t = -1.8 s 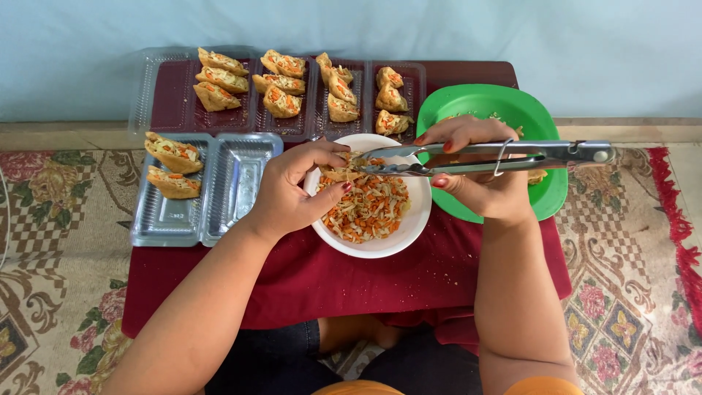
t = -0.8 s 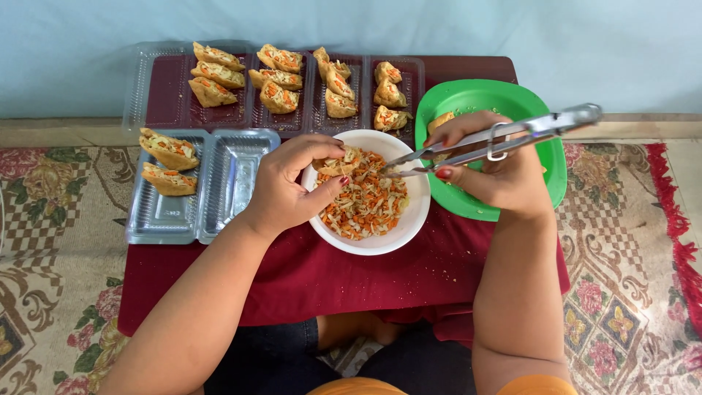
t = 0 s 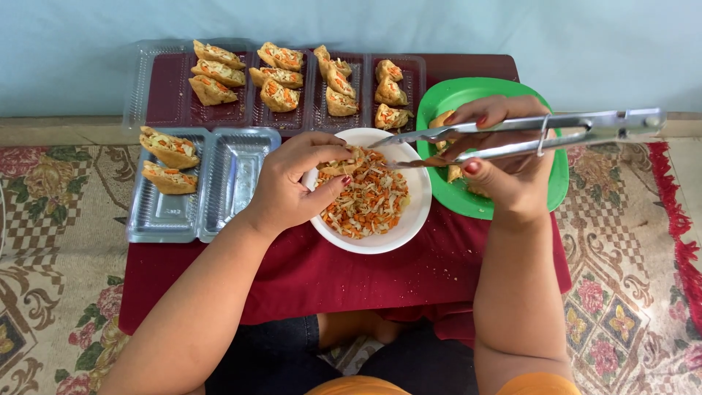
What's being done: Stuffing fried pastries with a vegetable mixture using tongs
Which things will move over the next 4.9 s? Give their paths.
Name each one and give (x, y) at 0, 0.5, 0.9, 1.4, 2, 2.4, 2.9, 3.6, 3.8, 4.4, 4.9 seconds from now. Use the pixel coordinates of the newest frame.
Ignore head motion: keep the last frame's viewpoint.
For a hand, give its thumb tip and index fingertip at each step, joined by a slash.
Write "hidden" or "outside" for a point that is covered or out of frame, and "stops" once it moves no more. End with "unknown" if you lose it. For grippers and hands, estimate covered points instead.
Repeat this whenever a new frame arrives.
metal tongs: (518, 136) (466, 154) (494, 122) (480, 134) (475, 150) (503, 124) (500, 127) (494, 124) (488, 130) (517, 116) (425, 162)
left hand: (345, 174)/(348, 153) (344, 172)/(345, 147) (344, 175)/(346, 143) (339, 173)/(339, 139) (347, 184)/(342, 144) (348, 178)/(347, 151) (347, 181)/(341, 165) (345, 178)/(330, 166) (344, 180)/(328, 169) (347, 179)/(342, 142) (341, 173)/(340, 136)
right hand: (462, 161)/(487, 118) (408, 184)/(405, 152) (440, 156)/(454, 123) (432, 169)/(436, 145) (418, 171)/(442, 139) (456, 152)/(477, 113) (455, 149)/(475, 115) (449, 147)/(469, 116) (437, 154)/(457, 124) (464, 148)/(484, 107) (380, 195)/(381, 171)

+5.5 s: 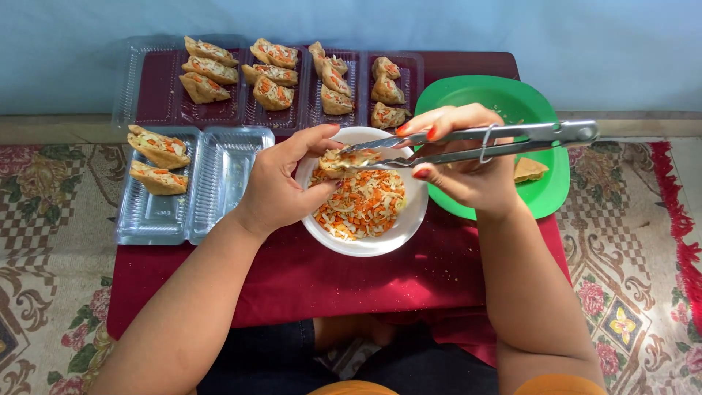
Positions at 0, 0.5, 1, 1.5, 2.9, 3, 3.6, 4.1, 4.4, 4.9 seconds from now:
metal tongs: (469, 145) (503, 133) (429, 166) (468, 149) (433, 157) (448, 152) (461, 151) (456, 154) (463, 151) (460, 146)
left hand: (334, 181)/(338, 129) (337, 177)/(337, 139) (329, 177)/(334, 144) (336, 178)/(339, 139) (329, 178)/(337, 140) (328, 178)/(336, 139) (331, 180)/(337, 142) (333, 178)/(336, 144) (331, 177)/(341, 150) (328, 181)/(341, 153)
right hand: (411, 168)/(436, 137) (437, 171)/(458, 130) (399, 208)/(387, 177) (402, 176)/(428, 142) (387, 187)/(389, 163) (393, 186)/(399, 159) (400, 177)/(427, 138) (398, 176)/(422, 141) (396, 173)/(420, 148) (411, 178)/(416, 145)

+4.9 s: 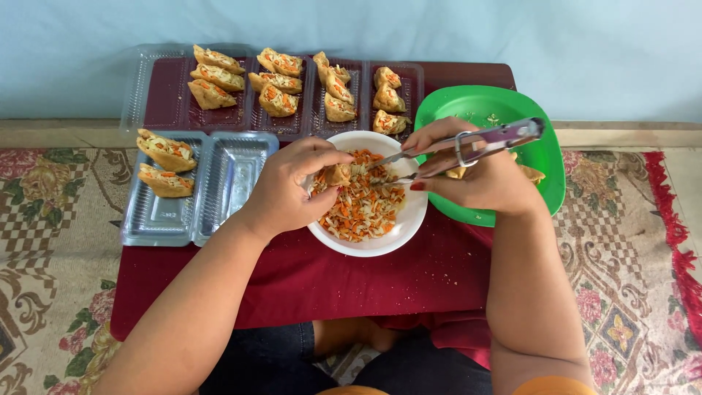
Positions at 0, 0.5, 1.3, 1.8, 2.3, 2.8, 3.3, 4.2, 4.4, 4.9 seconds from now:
metal tongs: (461, 151) (476, 142) (469, 154) (466, 156) (491, 143) (421, 161) (480, 152) (477, 158) (468, 160) (433, 170)
left hand: (333, 184)/(346, 157) (336, 186)/(337, 163) (342, 190)/(337, 157) (340, 194)/(345, 154) (347, 192)/(349, 147) (347, 195)/(346, 153) (345, 187)/(341, 145) (346, 182)/(335, 137) (343, 182)/(338, 142) (338, 186)/(346, 152)
right hand: (413, 182)/(418, 150) (416, 173)/(437, 141) (418, 179)/(438, 140) (411, 176)/(431, 144) (432, 178)/(450, 137) (382, 190)/(382, 163) (413, 173)/(440, 143) (418, 178)/(442, 140) (413, 181)/(433, 143) (398, 212)/(391, 177)

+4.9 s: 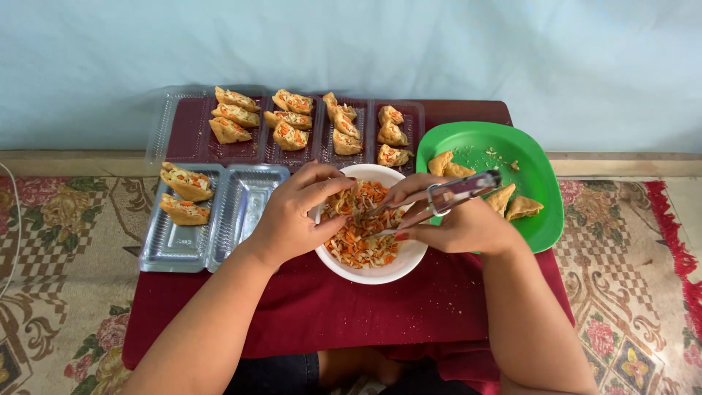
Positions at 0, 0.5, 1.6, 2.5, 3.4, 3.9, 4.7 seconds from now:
metal tongs: (433, 200) (478, 180) (460, 206) (476, 194) (480, 238) (454, 258) (449, 253)
fried triangular pastry: (339, 201) (345, 200) (341, 209) (342, 211) (344, 214) (339, 222) (333, 234)
left hand: (344, 214)/(352, 184) (351, 217)/(349, 178) (343, 222)/(355, 195) (357, 234)/(356, 195) (342, 220)/(354, 197) (349, 230)/(353, 197) (350, 250)/(337, 208)
right hand: (401, 239)/(395, 206) (424, 203)/(443, 174) (418, 245)/(413, 214) (420, 216)/(441, 185) (425, 249)/(446, 222) (405, 282)/(411, 253) (389, 254)/(409, 233)

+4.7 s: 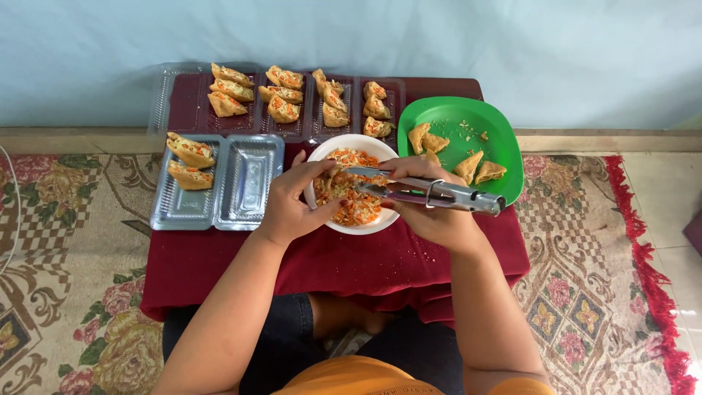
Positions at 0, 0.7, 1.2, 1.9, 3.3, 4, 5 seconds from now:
metal tongs: (424, 191) (423, 218) (430, 206) (390, 193) (435, 143) (396, 132) (426, 190)
fried triangular pastry: (329, 187) (330, 189) (331, 190) (326, 172) (320, 164) (319, 163) (324, 168)
left hand: (344, 200)/(333, 164) (344, 202)/(341, 171) (346, 200)/(340, 174) (334, 184)/(322, 159) (326, 178)/(314, 153) (326, 177)/(314, 151) (334, 186)/(320, 159)
right hand: (377, 194)/(394, 176) (384, 218)/(384, 203) (387, 208)/(395, 193) (362, 198)/(363, 182) (392, 164)/(404, 136) (386, 166)/(369, 142) (388, 205)/(394, 186)

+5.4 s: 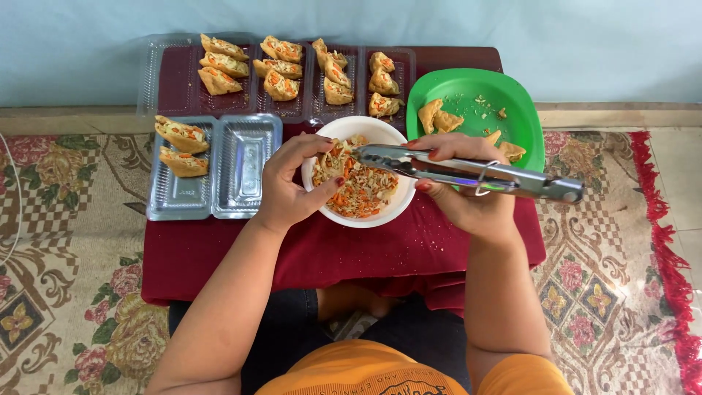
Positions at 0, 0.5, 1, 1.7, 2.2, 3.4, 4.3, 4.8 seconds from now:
metal tongs: (466, 173) (467, 167) (413, 190) (443, 168) (410, 186) (427, 180) (431, 183) (454, 165)
right hand: (413, 180)/(436, 157) (418, 172)/(439, 146) (381, 196)/(384, 180) (395, 173)/(414, 150) (388, 193)/(387, 166) (374, 185)/(398, 156) (386, 182)/(403, 168) (400, 176)/(423, 148)

